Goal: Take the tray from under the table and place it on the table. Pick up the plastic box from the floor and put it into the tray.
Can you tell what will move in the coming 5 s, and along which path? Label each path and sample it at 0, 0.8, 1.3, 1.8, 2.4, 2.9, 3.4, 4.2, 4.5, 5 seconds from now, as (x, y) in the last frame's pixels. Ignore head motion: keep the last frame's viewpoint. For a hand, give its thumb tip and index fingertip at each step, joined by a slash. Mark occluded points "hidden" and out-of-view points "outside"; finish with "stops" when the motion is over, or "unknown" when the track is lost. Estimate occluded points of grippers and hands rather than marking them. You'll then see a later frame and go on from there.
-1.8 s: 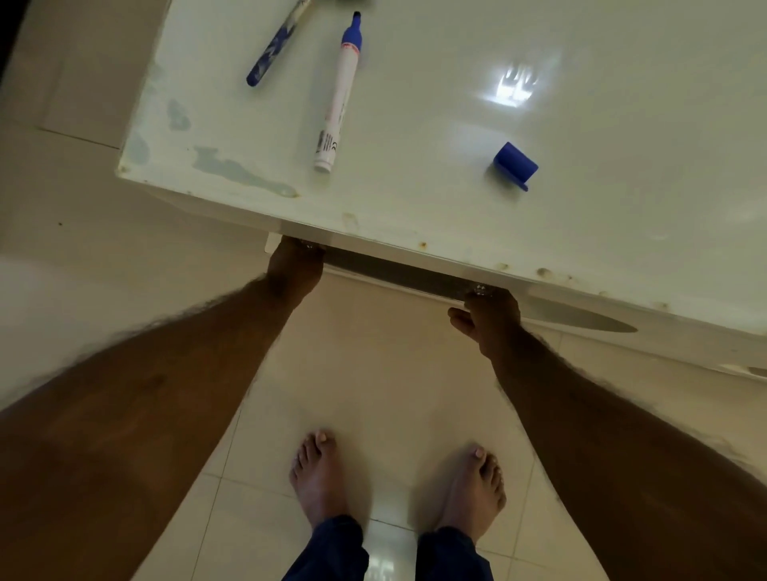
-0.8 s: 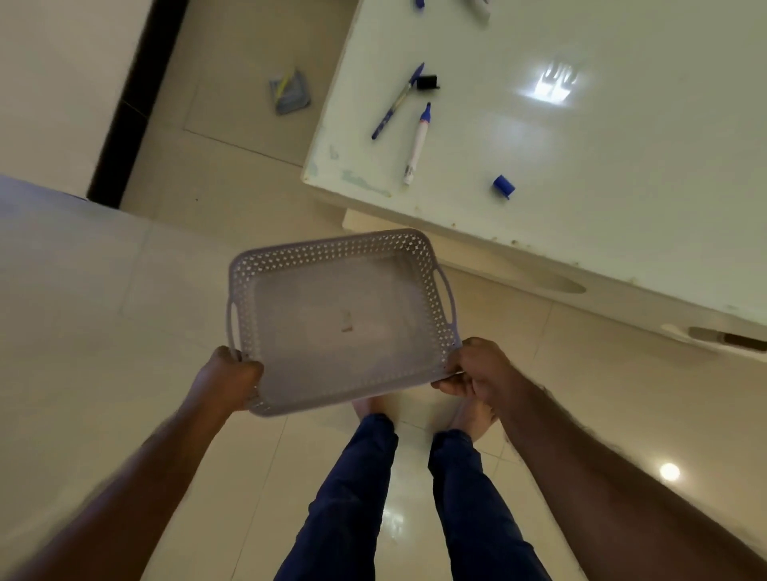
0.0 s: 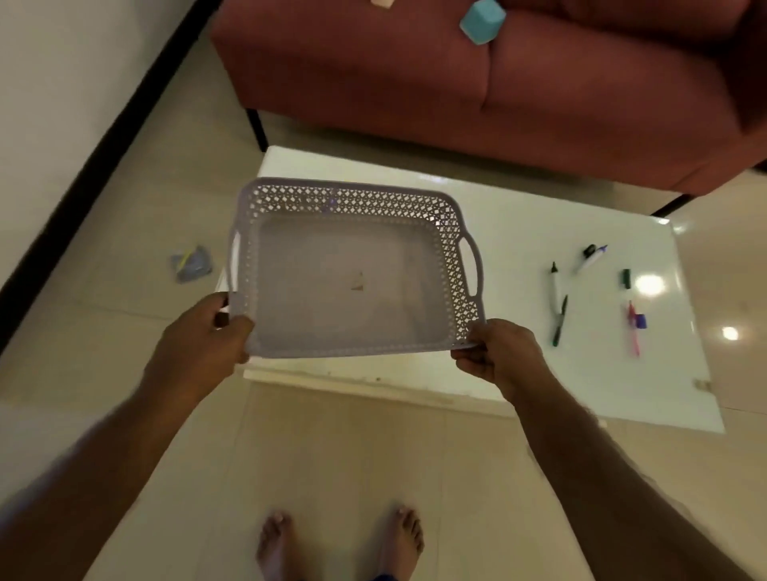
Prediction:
grey perforated plastic tray: (355, 271) (449, 270) (447, 274) (454, 270) stops
left hand: (248, 319)/(252, 303) (373, 293)/(370, 291) (369, 296)/(363, 304) (314, 310)/(294, 288) outside outside outside outside outside (97, 184)/(88, 172)
right hand: (471, 336)/(465, 337) (523, 328)/(520, 324) (519, 323)/(520, 335) (476, 315)/(490, 313) (166, 287)/(235, 239) outside/(70, 41) outside outside/(4, 55) (5, 89)/(70, 90) (137, 187)/(170, 188)

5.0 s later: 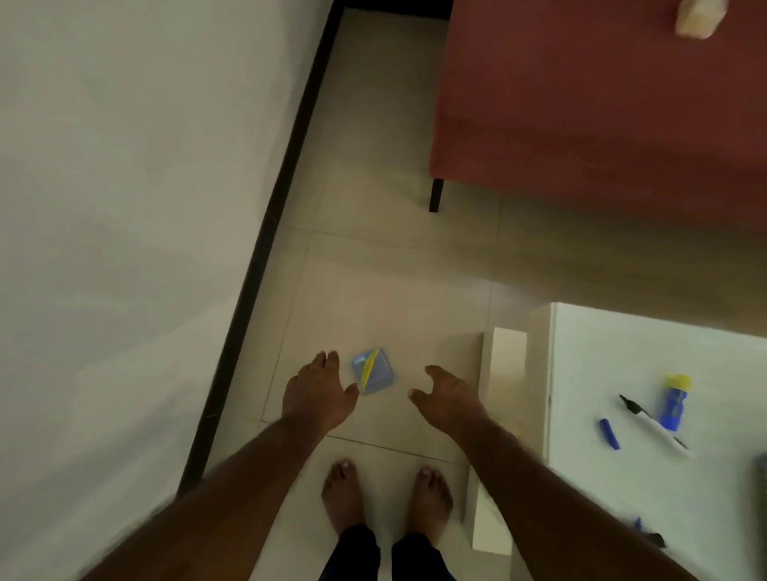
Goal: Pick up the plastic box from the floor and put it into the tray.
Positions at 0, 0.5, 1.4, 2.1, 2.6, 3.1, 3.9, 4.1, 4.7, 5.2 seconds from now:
square clear box with blue-grey lid: (373, 370) (371, 368) (387, 347) (485, 266) outside hidden outside outside outside outside
left hand: (357, 382)/(330, 348) (364, 370)/(346, 363) (377, 339)/(367, 347) (474, 255)/(444, 238) unknown
right hand: (409, 388)/(429, 365) (383, 375)/(400, 365) (389, 355)/(406, 361) (527, 281)/(524, 291) unknown

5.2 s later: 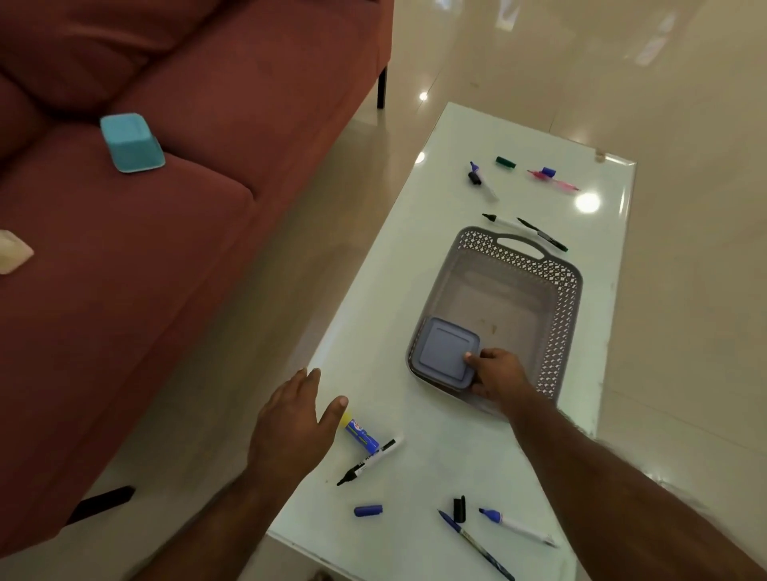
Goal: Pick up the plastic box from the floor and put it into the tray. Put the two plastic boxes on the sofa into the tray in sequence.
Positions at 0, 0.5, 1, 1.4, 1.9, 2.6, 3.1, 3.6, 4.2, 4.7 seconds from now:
small pink plastic box: (12, 252) (12, 252) (12, 252) (12, 252) (9, 240) (51, 216) (265, 259) (421, 317) (492, 293) (478, 280)
left hand: (339, 398)/(312, 368) (287, 419)/(254, 382) (5, 361)/outside outside (29, 244)/outside (53, 209)/(28, 181) (225, 235)/(276, 248) (389, 270)/(419, 305) (367, 346)/(362, 363) (375, 362)/(387, 331)
right hand: (464, 356)/(468, 363) (423, 383)/(433, 372) (121, 304)/(157, 264) (2, 282)/(40, 253) (90, 276)/(114, 254) (154, 247)/(182, 229) (288, 245)/(315, 240) (443, 322)/(444, 309) (506, 295)/(510, 298) (484, 287)/(487, 286)

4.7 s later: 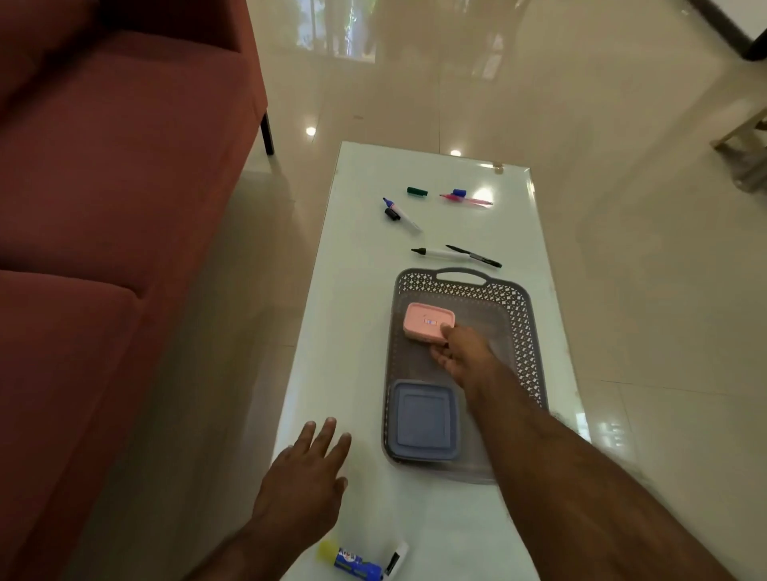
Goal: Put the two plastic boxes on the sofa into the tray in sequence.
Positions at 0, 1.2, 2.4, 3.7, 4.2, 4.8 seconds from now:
small pink plastic box: (429, 322) (426, 299) stops
left hand: (348, 469)/(351, 421) (350, 481)/(352, 425) outside outside outside outside
right hand: (439, 330)/(441, 327) (431, 309)/(441, 313) outside outside outside outside

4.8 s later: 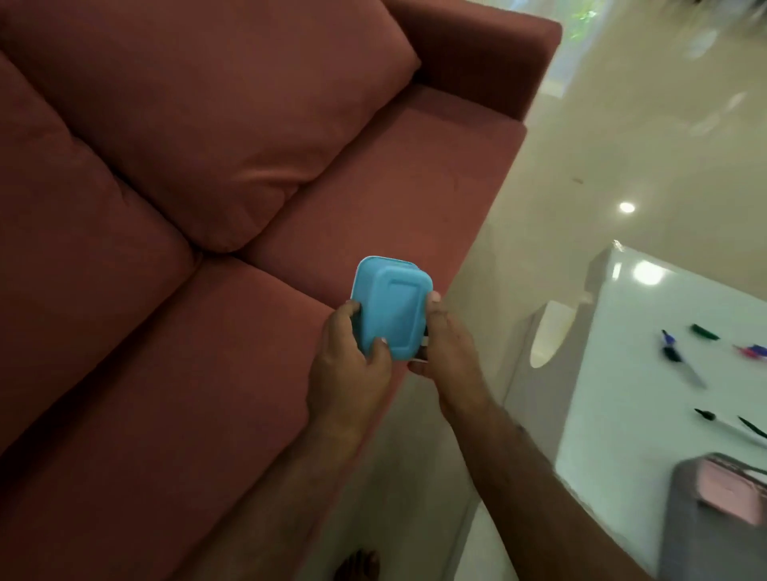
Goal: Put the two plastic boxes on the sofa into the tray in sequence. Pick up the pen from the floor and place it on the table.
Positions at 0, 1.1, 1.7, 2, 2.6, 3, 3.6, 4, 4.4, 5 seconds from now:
turquoise box with white lid: (391, 307) outside (741, 561) (737, 557) (722, 549) (726, 552) (730, 556) stops
left hand: (380, 340)/(357, 302) outside/(652, 574) outside/(614, 561) outside/(617, 564) outside/(613, 564) outside/(615, 566) outside unknown
right hand: (436, 291)/(411, 313) outside (764, 578)/outside outside (730, 579)/(753, 567) (749, 580)/outside outside unknown

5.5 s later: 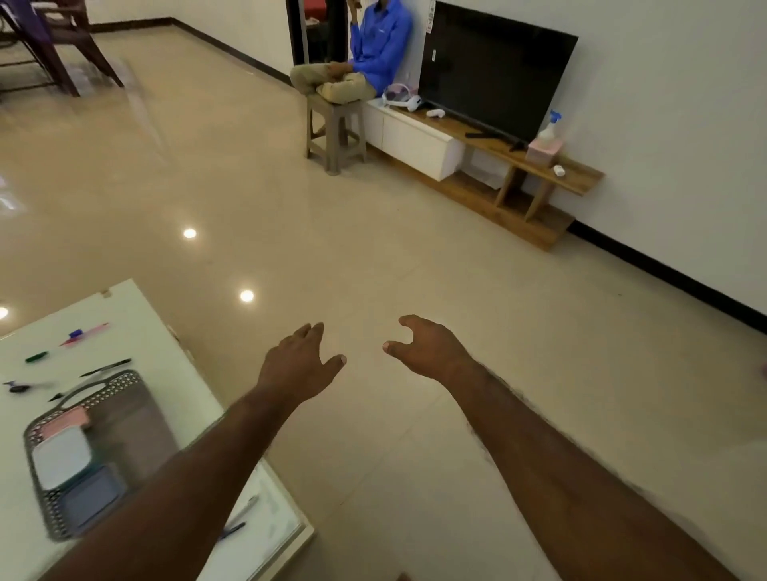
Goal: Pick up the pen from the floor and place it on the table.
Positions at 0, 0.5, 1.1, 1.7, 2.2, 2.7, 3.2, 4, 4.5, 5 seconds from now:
left hand: (343, 354)/(318, 322) (382, 272)/(357, 251) (301, 205)/(276, 197) (230, 195)/(199, 201) (157, 220)/(130, 234) (105, 237)/(79, 255) (121, 233)/(98, 253) (112, 253)/(86, 272) (149, 276)/(130, 300) (257, 367)/(258, 407)
right hand: (386, 344)/(402, 319) (407, 265)/(420, 250) (326, 202)/(334, 192) (243, 185)/(237, 179) (168, 203)/(161, 199) (108, 225)/(93, 228) (120, 239)/(96, 247) (116, 248)/(93, 258) (152, 263)/(128, 278) (198, 342)/(165, 367)

